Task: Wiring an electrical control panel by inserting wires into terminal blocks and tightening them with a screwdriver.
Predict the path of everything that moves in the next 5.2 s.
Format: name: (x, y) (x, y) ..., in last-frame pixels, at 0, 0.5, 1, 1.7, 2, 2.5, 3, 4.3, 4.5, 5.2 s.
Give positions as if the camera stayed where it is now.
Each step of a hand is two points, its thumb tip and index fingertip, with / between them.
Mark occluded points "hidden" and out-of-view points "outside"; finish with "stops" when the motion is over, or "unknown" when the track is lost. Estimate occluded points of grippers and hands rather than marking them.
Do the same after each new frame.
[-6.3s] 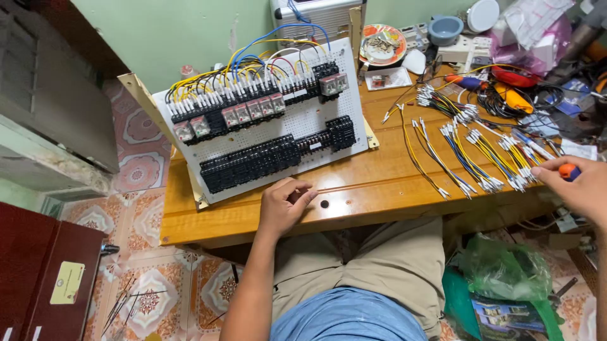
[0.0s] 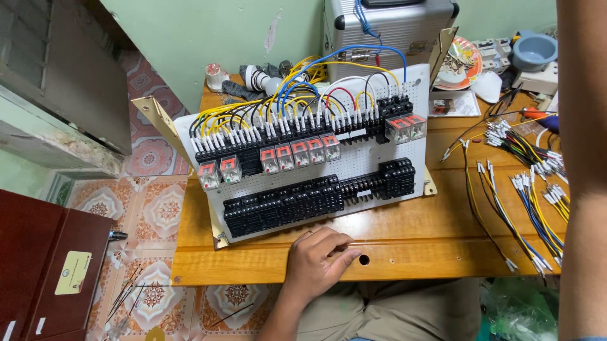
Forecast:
orange and blue screwdriver: hidden hidden (513, 14) (518, 138) (487, 135) (468, 132) (466, 142) (447, 125) (444, 128) (448, 134)
long blue wire: (343, 48) (343, 48) (343, 48) (343, 48) (324, 79) (315, 76) (310, 71) (334, 69) (336, 72) (359, 132)
long yellow wire: (340, 63) (340, 63) (340, 63) (340, 63) (340, 63) (340, 63) (340, 63) (340, 63) (340, 63) (372, 70)
left hand: (361, 251)/(350, 244) (359, 252)/(347, 245) (355, 256)/(348, 247) (399, 66)/(406, 53) (398, 73)/(403, 61) (396, 67)/(395, 64) (396, 61)/(393, 62) (286, 79)/(283, 82) (290, 81)/(291, 79) (377, 78)/(370, 68)

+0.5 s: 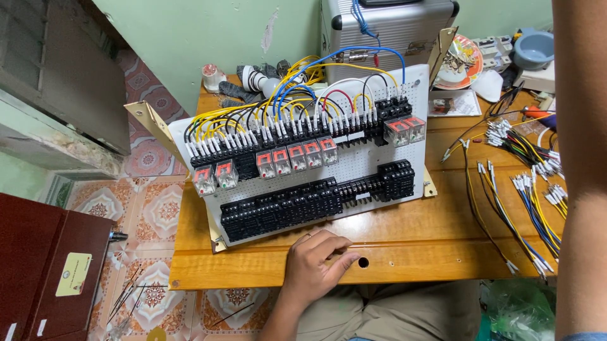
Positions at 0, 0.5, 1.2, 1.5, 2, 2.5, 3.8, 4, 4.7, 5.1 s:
orange and blue screwdriver: hidden (519, 12) (525, 141) (493, 138) (473, 134) (471, 145) (451, 127) (448, 130) (452, 136) (460, 132)
long blue wire: (341, 49) (341, 49) (341, 49) (325, 81) (315, 77) (311, 72) (335, 69) (337, 73) (360, 133) (360, 133)
long yellow wire: (338, 64) (338, 64) (338, 64) (338, 64) (338, 64) (338, 64) (338, 64) (338, 64) (373, 68) (378, 74)
left hand: (360, 254)/(349, 247) (357, 259)/(350, 250) (402, 65)/(409, 52) (399, 73)/(405, 61) (398, 66)/(397, 63) (398, 60)/(395, 61) (286, 79)/(283, 82) (290, 82)/(291, 79) (378, 78)/(372, 68) (371, 69)/(377, 68)

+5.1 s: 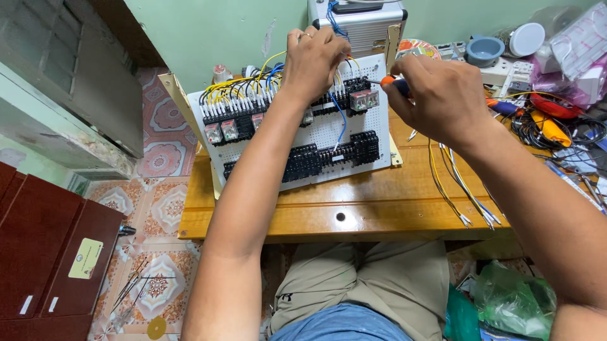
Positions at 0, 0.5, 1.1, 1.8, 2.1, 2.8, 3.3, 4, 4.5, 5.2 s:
orange and blue screwdriver: (396, 85) (393, 86) (393, 84) (394, 85) (389, 81) (385, 83) (386, 87) (387, 84) (385, 82) (377, 86)
long yellow wire: (349, 59) (352, 58) (354, 55) (320, 39) (277, 52) (319, 109) stops
left hand: (341, 53)/(346, 52) (321, 59)/(345, 58) (327, 62)/(350, 54) (347, 51)/(338, 54) (353, 83)/(325, 89) (346, 74)/(332, 79) (334, 61)/(331, 54) (336, 64)/(336, 56) (341, 61)/(335, 59) (341, 58)/(335, 54)
right hand: (390, 80)/(404, 74) (389, 80)/(404, 83) (386, 79)/(393, 61) (387, 87)/(394, 58) (379, 80)/(394, 59) (380, 80)/(388, 60) (382, 89)/(388, 64) (384, 84)/(388, 61) (382, 80)/(386, 66) (375, 82)/(387, 82)

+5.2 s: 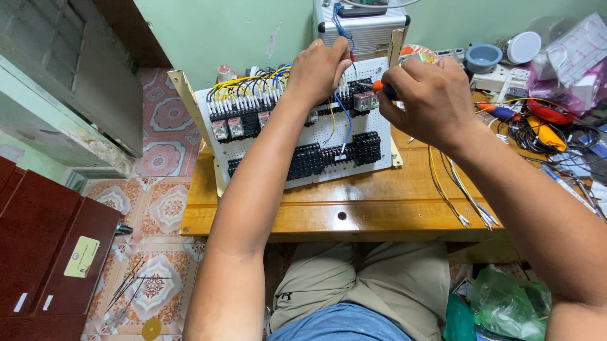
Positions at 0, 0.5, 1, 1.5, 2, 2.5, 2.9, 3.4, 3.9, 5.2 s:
right hand: (383, 84)/(395, 85) (377, 88)/(386, 73) (375, 91)/(384, 75) (376, 91)/(383, 83) (402, 81)/(383, 87) (403, 84)/(380, 89) (381, 92)/(388, 82) (374, 86)/(387, 74) (375, 87)/(386, 76) (381, 94)/(388, 70)

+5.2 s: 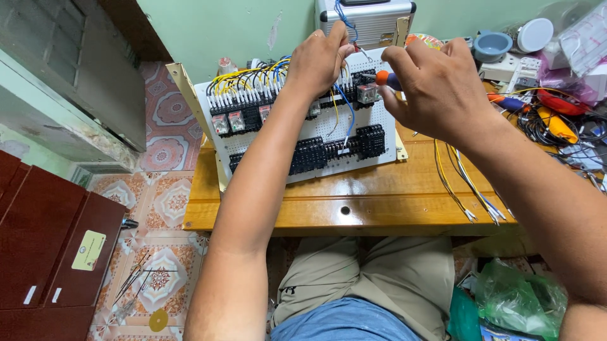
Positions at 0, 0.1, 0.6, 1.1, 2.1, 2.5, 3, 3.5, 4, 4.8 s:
orange and blue screwdriver: (390, 81) (390, 80) (391, 79) (390, 81) (378, 93) (374, 100) (365, 94) (359, 97) (365, 95) (368, 95)
short black wire: (360, 48) (360, 48) (361, 47) (362, 47) (360, 43) (361, 42) (359, 42) (355, 38) stops
right hand: (385, 85)/(393, 60) (390, 82)/(391, 58) (379, 80)/(395, 62) (385, 85)/(392, 60) (377, 92)/(390, 91) (372, 96)/(388, 99) (360, 97)/(380, 93) (367, 94)/(375, 98) (368, 94)/(379, 91) (359, 100)/(372, 81)

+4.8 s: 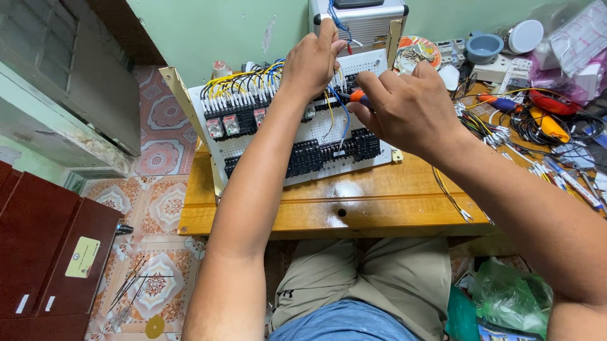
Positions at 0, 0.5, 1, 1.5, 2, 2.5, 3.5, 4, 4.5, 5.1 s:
orange and blue screwdriver: (361, 98) (358, 99) (356, 97) (388, 96) (419, 160) (398, 176) (398, 185) (392, 182) (398, 177) (404, 181)
short black wire: (348, 40) (349, 39) (348, 39) (348, 31) (364, 148) (374, 177) (369, 182) (370, 183) (375, 178) (373, 176)
left hand: (345, 44)/(333, 44) (344, 43)/(334, 44) (345, 43)/(334, 43) (342, 36)/(330, 41) (371, 150)/(360, 153) (372, 183)/(365, 183) (364, 184)/(363, 185) (367, 185)/(364, 186) (368, 187)/(365, 188) (364, 182)/(363, 183)
right hand: (353, 102)/(366, 83) (360, 104)/(363, 86) (353, 99)/(360, 83) (381, 95)/(390, 92) (403, 167)/(397, 157) (372, 173)/(377, 175) (374, 176)/(383, 186) (370, 176)/(378, 188) (381, 171)/(381, 173) (381, 174)/(380, 173)

